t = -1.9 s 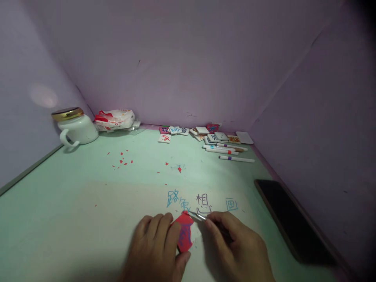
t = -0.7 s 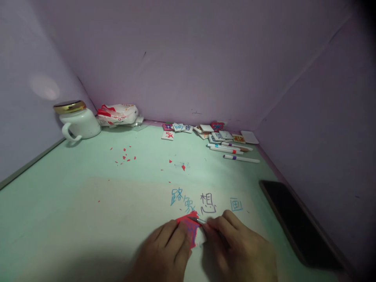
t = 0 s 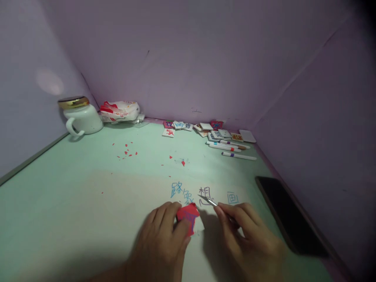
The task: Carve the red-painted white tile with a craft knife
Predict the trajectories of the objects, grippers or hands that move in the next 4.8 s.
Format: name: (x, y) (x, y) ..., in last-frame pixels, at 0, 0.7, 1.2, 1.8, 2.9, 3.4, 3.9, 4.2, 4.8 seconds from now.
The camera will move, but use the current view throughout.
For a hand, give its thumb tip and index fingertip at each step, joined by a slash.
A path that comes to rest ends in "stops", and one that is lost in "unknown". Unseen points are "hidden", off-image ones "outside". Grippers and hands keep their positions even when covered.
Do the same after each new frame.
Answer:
craft knife: (222, 211) (206, 220) (207, 214) (202, 218) (221, 199) (208, 214) (209, 215) (205, 208) (236, 210)
left hand: (183, 231)/(190, 226) (190, 242)/(194, 229) (187, 241)/(193, 235) (186, 243)/(195, 232) (185, 241)/(196, 234) (185, 242)/(195, 233) (184, 243)/(193, 234) (186, 242)/(194, 235) (186, 228)/(186, 215)
right hand: (223, 209)/(220, 209) (206, 217)/(203, 222) (212, 207)/(207, 217) (205, 215)/(206, 229) (221, 195)/(222, 201) (205, 207)/(203, 214) (209, 213)/(204, 216) (205, 202)/(203, 207) (219, 208)/(215, 204)

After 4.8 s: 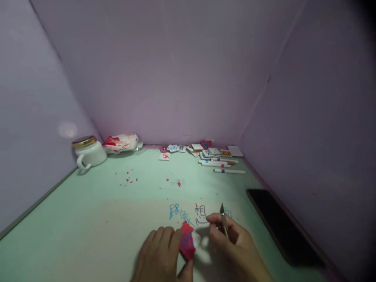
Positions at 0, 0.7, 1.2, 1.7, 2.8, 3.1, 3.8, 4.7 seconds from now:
red-painted white tile: (187, 240) (184, 258) (178, 277) (183, 243) (188, 243) stops
craft knife: (225, 224) (208, 246) (199, 267) (217, 236) (209, 229) (210, 230) (206, 236) (206, 235)
left hand: (184, 248)/(183, 234) (178, 240)/(178, 229) (172, 238)/(170, 253) (175, 244)/(176, 234) (191, 276)/(196, 259) (188, 275)/(196, 260) (190, 276)/(197, 261) (196, 280)/(198, 259)
right hand: (209, 223)/(209, 221) (186, 259)/(188, 270) outside (202, 244)/(202, 222) (207, 230)/(205, 227) (208, 231)/(205, 228) (206, 234)/(204, 239) (203, 232)/(201, 234)

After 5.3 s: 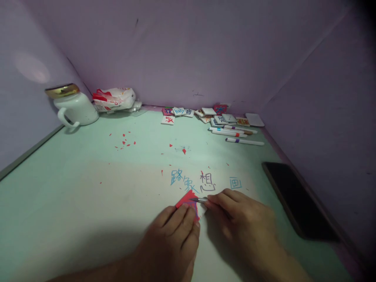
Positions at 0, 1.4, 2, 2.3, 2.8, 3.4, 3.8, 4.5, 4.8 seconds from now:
craft knife: (212, 203) (213, 201) (212, 199) (214, 201) (219, 191) (207, 203) (222, 190) (205, 202) (203, 196)
left hand: (199, 245)/(201, 226) (189, 239)/(197, 219) (186, 241)/(198, 220) (188, 241)/(199, 219) (190, 246)/(200, 221) (199, 243)/(200, 221) (194, 241)/(201, 220) (184, 235)/(195, 222) (186, 236)/(194, 224)
right hand: (209, 199)/(208, 205) (211, 200)/(208, 202) (208, 195)/(206, 199) (210, 197)/(208, 203) (220, 186)/(217, 189) (205, 201)/(204, 211) (217, 190)/(217, 191) (204, 203)/(203, 206) (203, 194)/(204, 203)

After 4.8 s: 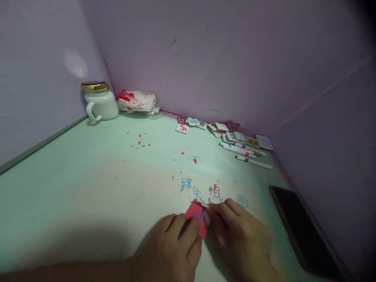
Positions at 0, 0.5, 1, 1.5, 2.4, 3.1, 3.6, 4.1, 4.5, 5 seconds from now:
craft knife: (213, 208) (212, 213) (210, 213) (222, 204) (217, 215) (226, 198) (214, 211) (224, 205) (215, 212) (224, 203)
left hand: (193, 246)/(201, 235) (198, 249)/(202, 235) (198, 253)/(200, 237) (193, 255)/(199, 240) (195, 244)/(195, 240) (195, 252)/(198, 239) (199, 251)/(198, 240) (192, 249)/(199, 238) (199, 253)/(198, 238) (193, 253)/(199, 240)
right hand: (215, 207)/(212, 216) (212, 214)/(209, 216) (212, 211)/(210, 223) (225, 204)/(223, 204) (218, 211)/(213, 217) (223, 197)/(220, 199) (212, 208)/(212, 219) (223, 202)/(220, 204) (214, 210)/(212, 217) (223, 201)/(220, 207)

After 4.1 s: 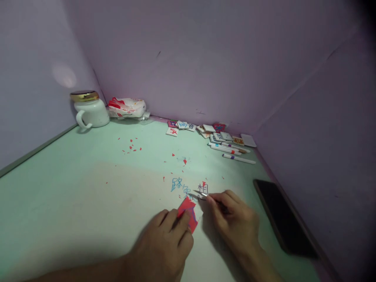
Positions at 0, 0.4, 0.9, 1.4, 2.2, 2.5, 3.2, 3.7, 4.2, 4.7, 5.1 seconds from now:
red-painted white tile: (189, 214) (188, 214) (188, 215) (188, 215) (189, 215) (188, 214) (189, 214) (189, 214) (189, 214) (190, 217) (175, 189)
craft knife: (211, 200) (203, 207) (211, 197) (200, 209) (207, 208) (202, 207) (207, 204) (200, 206) (214, 196) (209, 193) (209, 186)
left hand: (183, 244)/(189, 233) (188, 246)/(189, 233) (184, 247)/(190, 235) (190, 247)/(190, 233) (182, 248)/(192, 233) (189, 245)/(190, 234) (180, 248)/(191, 233) (188, 246)/(189, 235) (180, 248)/(191, 235) (190, 229)/(184, 224) (167, 193)/(166, 202)
right hand: (209, 197)/(208, 199) (201, 204)/(201, 212) (210, 195)/(208, 202) (200, 205)/(200, 216) (207, 204)/(205, 207) (202, 205)/(203, 218) (207, 200)/(205, 206) (201, 204)/(202, 218) (210, 194)/(208, 196) (212, 187)/(210, 189) (212, 185)/(207, 187)

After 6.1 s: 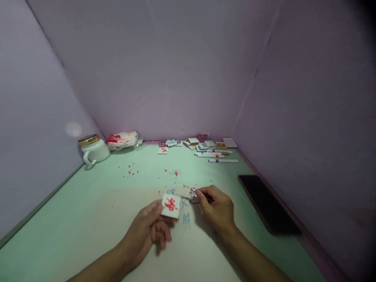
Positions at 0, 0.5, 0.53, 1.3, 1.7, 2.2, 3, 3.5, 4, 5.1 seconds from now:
red-painted white tile: (170, 206) (175, 217) (175, 217) (156, 222) (166, 216) (170, 215) stops
craft knife: (199, 198) (199, 201) (198, 201) (200, 200) (197, 201) (191, 207) (191, 210) (193, 202) (189, 208) (189, 208)
left hand: (164, 203)/(169, 206) (170, 223)/(174, 202) (170, 224)/(174, 203) (151, 223)/(142, 230) (159, 224)/(168, 217) (170, 226)/(172, 213) (168, 222)/(173, 217) (169, 222)/(174, 214) (169, 223)/(174, 219) (172, 221)/(176, 216)
right hand: (198, 191)/(196, 195) (197, 195)/(196, 198) (197, 195)/(196, 199) (200, 192)/(200, 196) (196, 198)/(195, 202) (189, 206)/(189, 209) (188, 210)/(188, 214) (192, 201)/(192, 204) (187, 206)/(187, 213) (187, 208)/(188, 211)

